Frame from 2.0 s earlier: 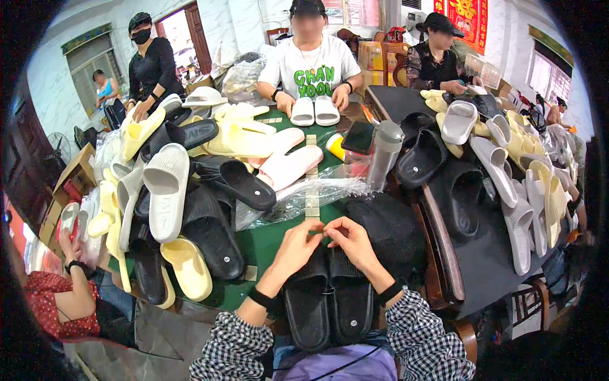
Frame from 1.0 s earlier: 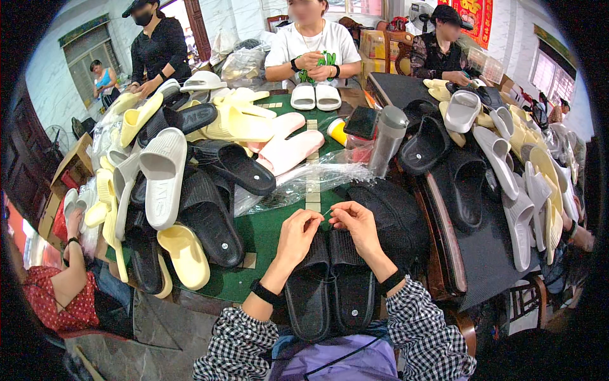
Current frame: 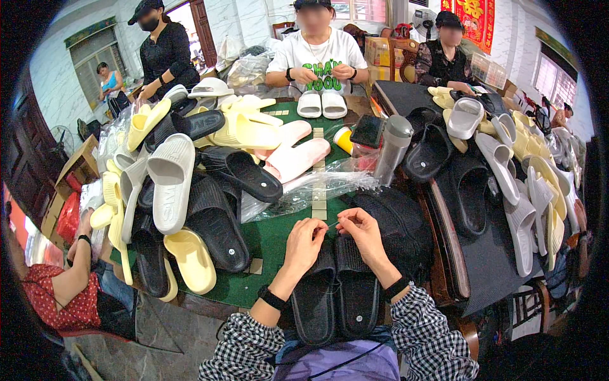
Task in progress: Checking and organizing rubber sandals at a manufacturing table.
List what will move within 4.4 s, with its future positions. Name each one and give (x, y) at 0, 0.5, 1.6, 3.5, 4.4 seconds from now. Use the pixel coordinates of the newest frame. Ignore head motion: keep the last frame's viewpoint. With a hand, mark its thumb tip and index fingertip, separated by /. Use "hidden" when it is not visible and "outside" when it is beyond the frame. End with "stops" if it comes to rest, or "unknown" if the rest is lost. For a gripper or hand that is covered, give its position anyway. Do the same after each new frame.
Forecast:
left hand: (324, 230)/(322, 228) (324, 231)/(323, 228) (320, 230)/(320, 228) (343, 322)/(342, 295) (340, 323)/(336, 293)
right hand: (341, 219)/(338, 217) (337, 223)/(336, 220) (344, 220)/(344, 216) (475, 213)/(475, 209) (562, 248)/(565, 247)

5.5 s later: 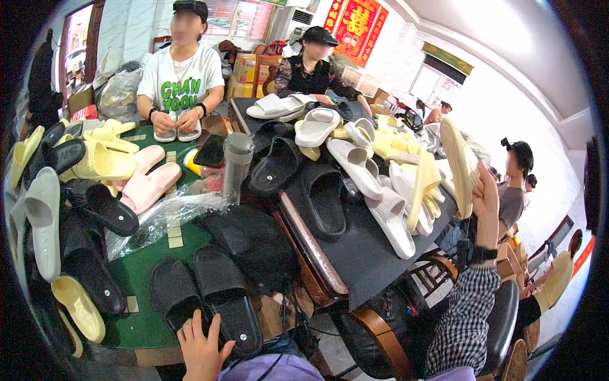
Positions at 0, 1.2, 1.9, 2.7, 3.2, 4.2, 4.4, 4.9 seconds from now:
pair of black sandals: (205, 298) (205, 298) (205, 298) (205, 298) (205, 298) (169, 293) (99, 245) (18, 180)
pair of pale yellow sandals: (442, 178) (363, 253) (363, 242) (361, 240) (372, 239) (361, 241) (357, 240) (354, 244)
left hand: (229, 342)/(216, 316) (232, 342)/(218, 316) (238, 342)/(220, 319) (238, 328)/(221, 303) (234, 321)/(217, 298) (186, 325)/(173, 315) (101, 284)/(92, 278) unknown
right hand: (481, 163)/(476, 165) (382, 279)/(385, 267) (380, 260)/(379, 249) (375, 232)/(373, 220) (379, 232)/(379, 216) (376, 245)/(374, 232) (377, 246)/(376, 233) (372, 251)/(368, 238)

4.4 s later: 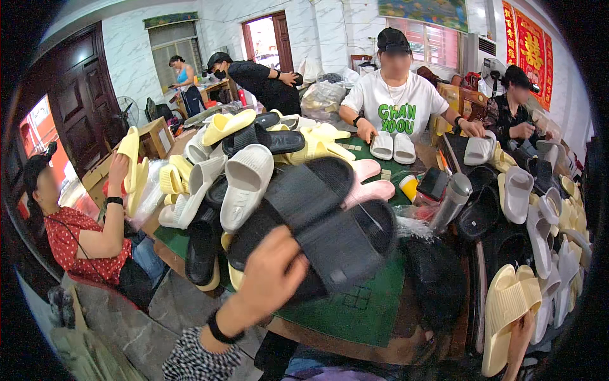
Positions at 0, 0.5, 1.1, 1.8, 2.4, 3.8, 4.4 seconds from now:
pair of black sandals: (316, 229) (223, 144) (201, 170) stops
pair of pale yellow sandals: (509, 310) (507, 312) (379, 309) (358, 302) (360, 308) (365, 308) (365, 308)
thin clear plastic tie: hidden hidden hidden hidden hidden (417, 233) (423, 247)
left hand: (299, 259)/(293, 251) (212, 155)/(212, 141) (320, 283)/(325, 264) (330, 318)/(323, 284) (348, 327)/(343, 293) (352, 328)/(349, 295) (353, 323)/(352, 294)
right hand: (519, 322)/(525, 308) (515, 325)/(519, 310) (393, 320)/(403, 323) (408, 297)/(417, 279) (418, 301)/(410, 294) (424, 236)/(422, 235) (434, 262)/(428, 258)

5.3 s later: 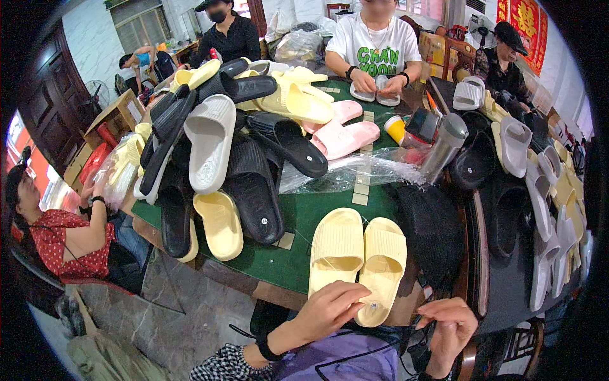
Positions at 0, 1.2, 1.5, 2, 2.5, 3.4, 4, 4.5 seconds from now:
thin clear plastic tie: (366, 301) hidden hidden (365, 237) (346, 224) (365, 215) stops
left hand: (362, 305)/(368, 293) (332, 320)/(328, 316) (345, 294)/(339, 292) (353, 282)/(344, 281) (348, 284)/(344, 277) (356, 219)/(360, 208) (360, 216)/(362, 213) (363, 219)/(363, 214)
right hand: (449, 315)/(437, 313) (369, 291)/(384, 264) (368, 301)/(378, 275) (387, 219)/(383, 214) (353, 208)/(353, 204) (370, 214)/(372, 214) (384, 209)/(382, 204) (372, 217)/(369, 211)

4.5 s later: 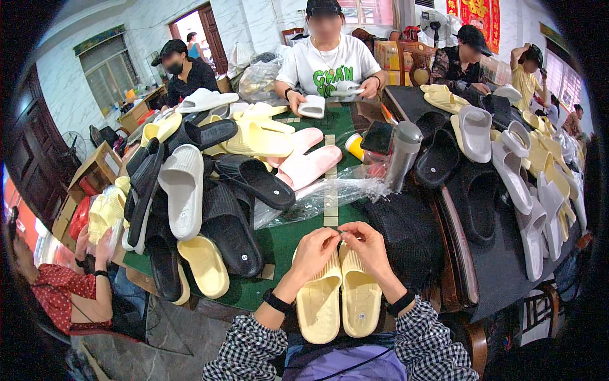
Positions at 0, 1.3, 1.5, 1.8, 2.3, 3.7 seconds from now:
left hand: (336, 239)/(336, 234) (335, 241)/(336, 237) (334, 242)/(336, 238) (333, 240)/(335, 236) (333, 241)/(334, 236) (324, 226)/(325, 215)
right hand: (345, 235)/(341, 230) (346, 235)/(344, 229) (352, 230)/(350, 225) (351, 231)/(349, 227) (352, 230)/(350, 227) (363, 226)/(358, 219)

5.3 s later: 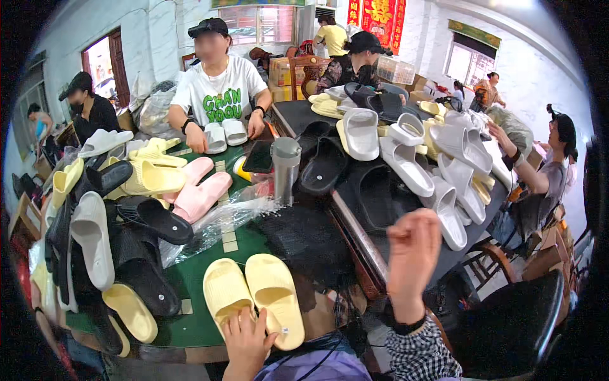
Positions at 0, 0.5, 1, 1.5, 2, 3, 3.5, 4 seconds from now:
light grey sandal: (406, 166) (406, 166) (406, 162) (413, 106) (449, 97) (446, 182) (446, 182) (450, 188)
light grey sandal: (362, 133) (362, 133) (362, 133) (362, 133) (397, 145) (423, 187) stops
right hand: (421, 221)/(416, 215) (445, 162)/(441, 150) (407, 127)/(405, 125) (437, 123)/(434, 121) (495, 142)/(489, 134) (548, 210)/(547, 195) (462, 193)/(467, 178) (452, 181)/(453, 167)

